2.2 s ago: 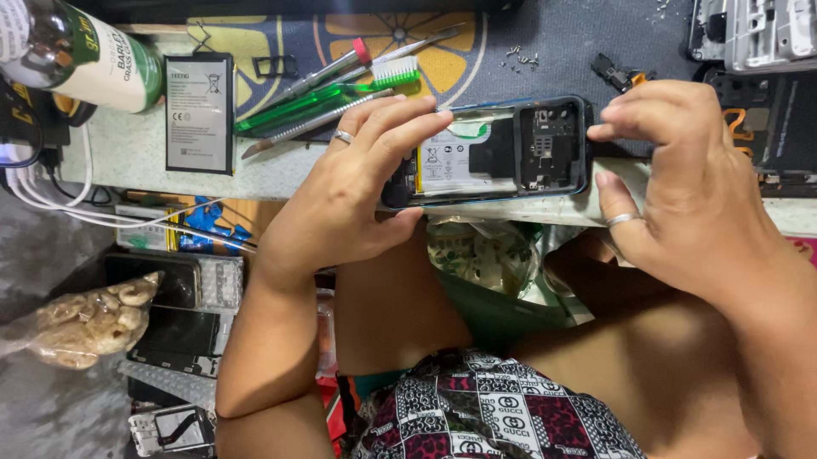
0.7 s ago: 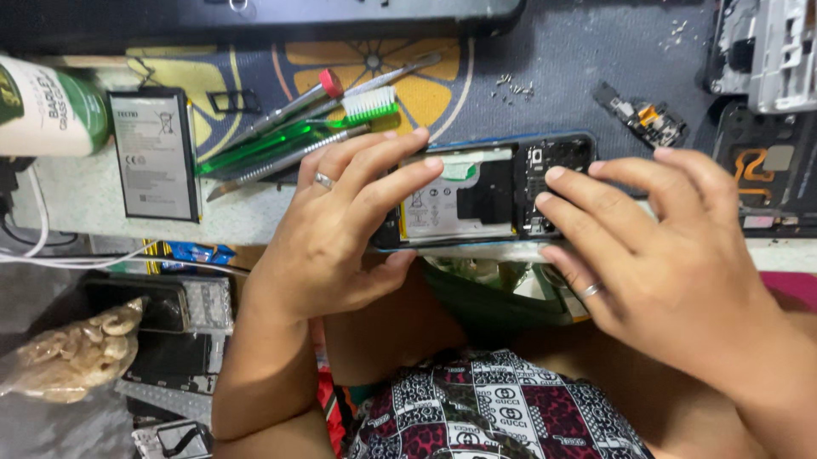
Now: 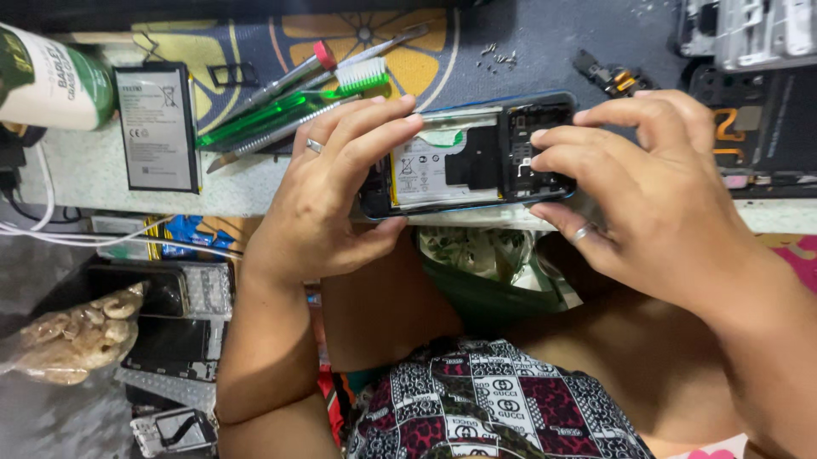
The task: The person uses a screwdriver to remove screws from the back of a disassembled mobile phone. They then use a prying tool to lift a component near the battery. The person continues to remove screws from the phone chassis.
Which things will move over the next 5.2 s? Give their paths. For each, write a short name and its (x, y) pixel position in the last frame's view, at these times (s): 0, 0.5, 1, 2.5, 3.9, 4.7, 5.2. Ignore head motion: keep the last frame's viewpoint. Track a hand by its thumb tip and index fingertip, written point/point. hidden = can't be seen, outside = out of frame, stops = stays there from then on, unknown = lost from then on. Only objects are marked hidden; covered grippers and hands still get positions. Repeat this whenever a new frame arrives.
blue phone frame: (467, 156) (462, 157) (465, 164) outside stops
left hand: (398, 220)/(411, 122) (396, 223)/(404, 126) (396, 226)/(408, 131) (488, 33)/outside (392, 207)/(370, 169) (393, 202)/(375, 153) (400, 207)/(380, 164)
right hand: (545, 207)/(548, 161) (562, 213)/(564, 149) (621, 192)/(639, 130) (546, 213)/(541, 168) (512, 199)/(507, 164) (523, 208)/(512, 165) (512, 209)/(515, 156)

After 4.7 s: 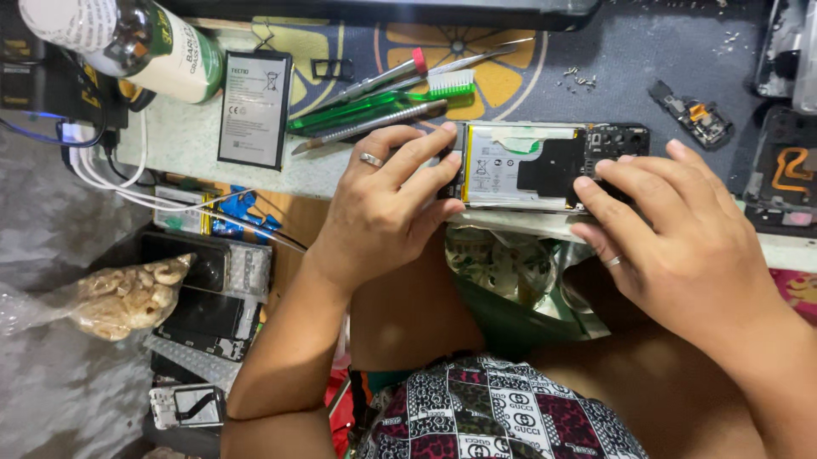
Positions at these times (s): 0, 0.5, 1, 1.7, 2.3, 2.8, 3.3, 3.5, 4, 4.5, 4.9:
opened phone chassis with battery: (544, 167) (549, 172) (556, 169) (567, 156) (562, 161) (562, 166) (566, 170) (566, 173) (564, 170) (573, 162) (575, 158)
red-capped metal screwdriver: (370, 84) (370, 84) (370, 84) (370, 84) (370, 84) (370, 84) (371, 81) (370, 82) outside (502, 66) (495, 80)
left hand: (459, 204)/(454, 156) (465, 210)/(457, 166) (472, 202)/(468, 156) (459, 207)/(468, 181) (424, 197)/(420, 181) (345, 130)/(344, 108) (364, 86)/(362, 79) (365, 77)/(358, 75) (516, 23)/outside (520, 74)/(521, 42) (536, 79)/(522, 33)
right hand: (583, 226)/(581, 184) (572, 226)/(585, 177) (557, 219)/(560, 147) (492, 209)/(486, 168) (495, 208)/(484, 171) (479, 207)/(482, 175) (485, 214)/(488, 180) (485, 211)/(487, 178) (488, 215)/(483, 179) (500, 202)/(483, 167) (505, 203)/(491, 175)

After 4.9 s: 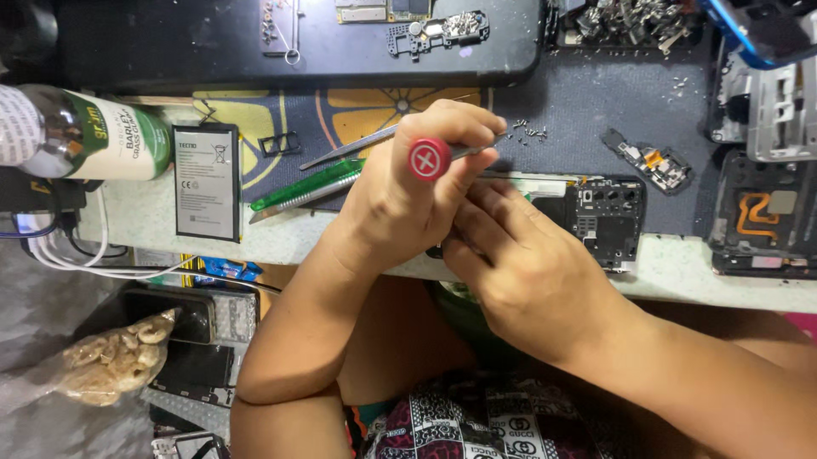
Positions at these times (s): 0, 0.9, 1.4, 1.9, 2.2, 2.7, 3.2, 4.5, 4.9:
red-capped metal screwdriver: (444, 158) (478, 138) (469, 141) (386, 173) (334, 199) (338, 183) (342, 177) (338, 182) (328, 188)
left hand: (488, 150)/(460, 123) (492, 142)/(472, 110) (486, 141)/(464, 111) (432, 167)/(399, 130) (377, 180)/(347, 162) (372, 169)/(342, 155) (377, 166)/(347, 152) (380, 169)/(351, 157) (375, 172)/(344, 160)
right hand: (471, 269)/(455, 241) (463, 268)/(448, 231) (462, 270)/(453, 242) (461, 271)/(439, 236) (466, 272)/(439, 233) (455, 271)/(438, 233) (456, 271)/(441, 233) (462, 270)/(449, 240) (460, 270)/(447, 241)

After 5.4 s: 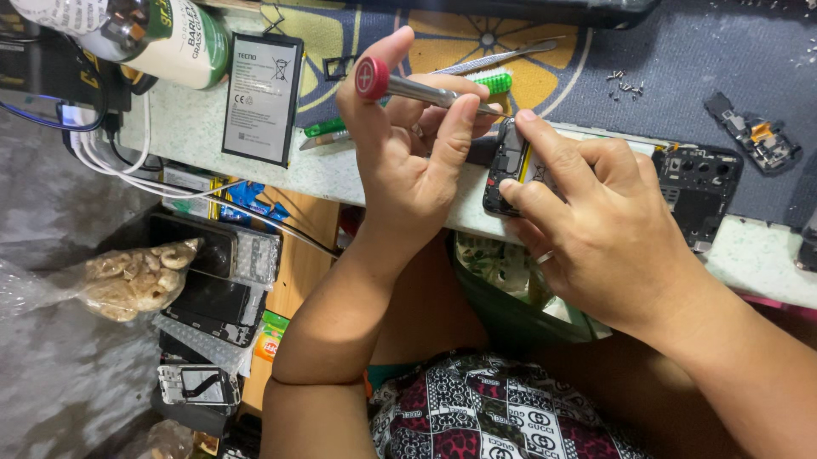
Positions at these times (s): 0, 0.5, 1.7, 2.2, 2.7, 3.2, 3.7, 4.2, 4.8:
red-capped metal screwdriver: (431, 96) (442, 95) (532, 47) (532, 47) (543, 95) (536, 83) (535, 106) (516, 100) (571, 50)
left hand: (468, 109)/(402, 55) (475, 113)/(418, 62) (533, 56)/(533, 14) (550, 71)/(535, 23) (547, 102)/(548, 61) (553, 96)/(541, 52) (547, 103)/(552, 64) (527, 102)/(518, 54) (579, 69)/(533, 11)
right hand: (518, 225)/(513, 190) (519, 225)/(514, 190) (537, 229)/(512, 186) (537, 231)/(513, 192) (535, 230)/(513, 201) (538, 234)/(512, 195) (534, 230)/(511, 191) stops

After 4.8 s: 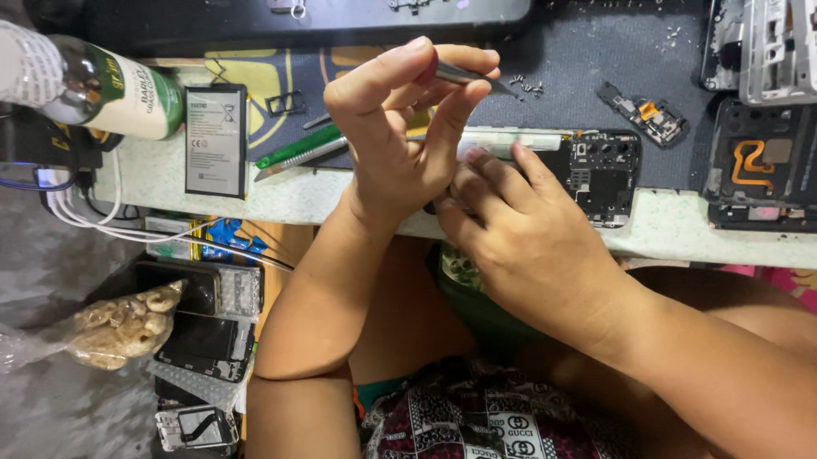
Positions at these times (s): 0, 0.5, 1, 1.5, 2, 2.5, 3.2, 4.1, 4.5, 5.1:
red-capped metal screwdriver: (460, 75) (465, 62) (465, 56) (440, 60) (365, 101) (378, 99) (384, 101) (397, 125) (415, 125) (420, 119)
left hand: (477, 89)/(412, 49) (480, 78)/(426, 43) (481, 75)/(429, 33) (461, 76)/(392, 34) (385, 105)/(301, 73) (394, 102)/(313, 66) (403, 104)/(333, 72) (420, 129)/(381, 100) (433, 130)/(405, 105) (441, 124)/(412, 96)

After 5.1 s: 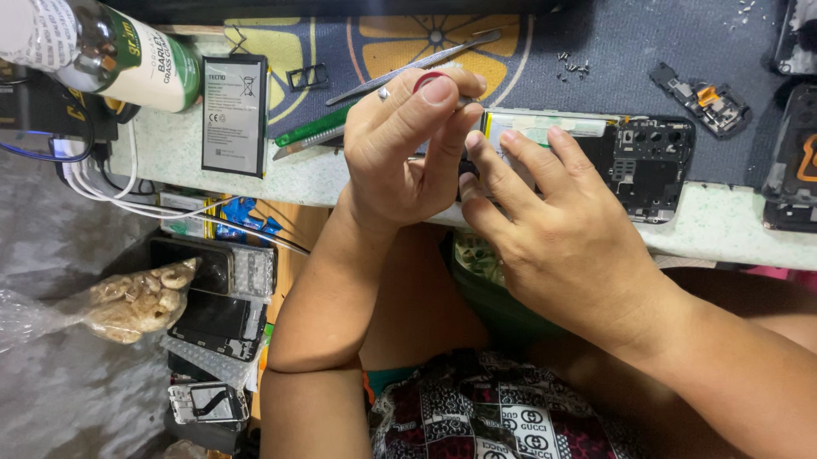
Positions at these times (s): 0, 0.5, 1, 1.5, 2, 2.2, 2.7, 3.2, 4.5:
red-capped metal screwdriver: (454, 99) (466, 75) (476, 69) (480, 62) (490, 66) (491, 82) (487, 65) (500, 73) (492, 87)
left hand: (475, 106)/(451, 72) (482, 86)/(457, 39) (495, 70)/(472, 19) (492, 64)/(471, 11) (500, 75)/(485, 22) (504, 72)/(483, 16) (506, 69)/(495, 16) (503, 71)/(494, 24) (486, 79)/(500, 42)

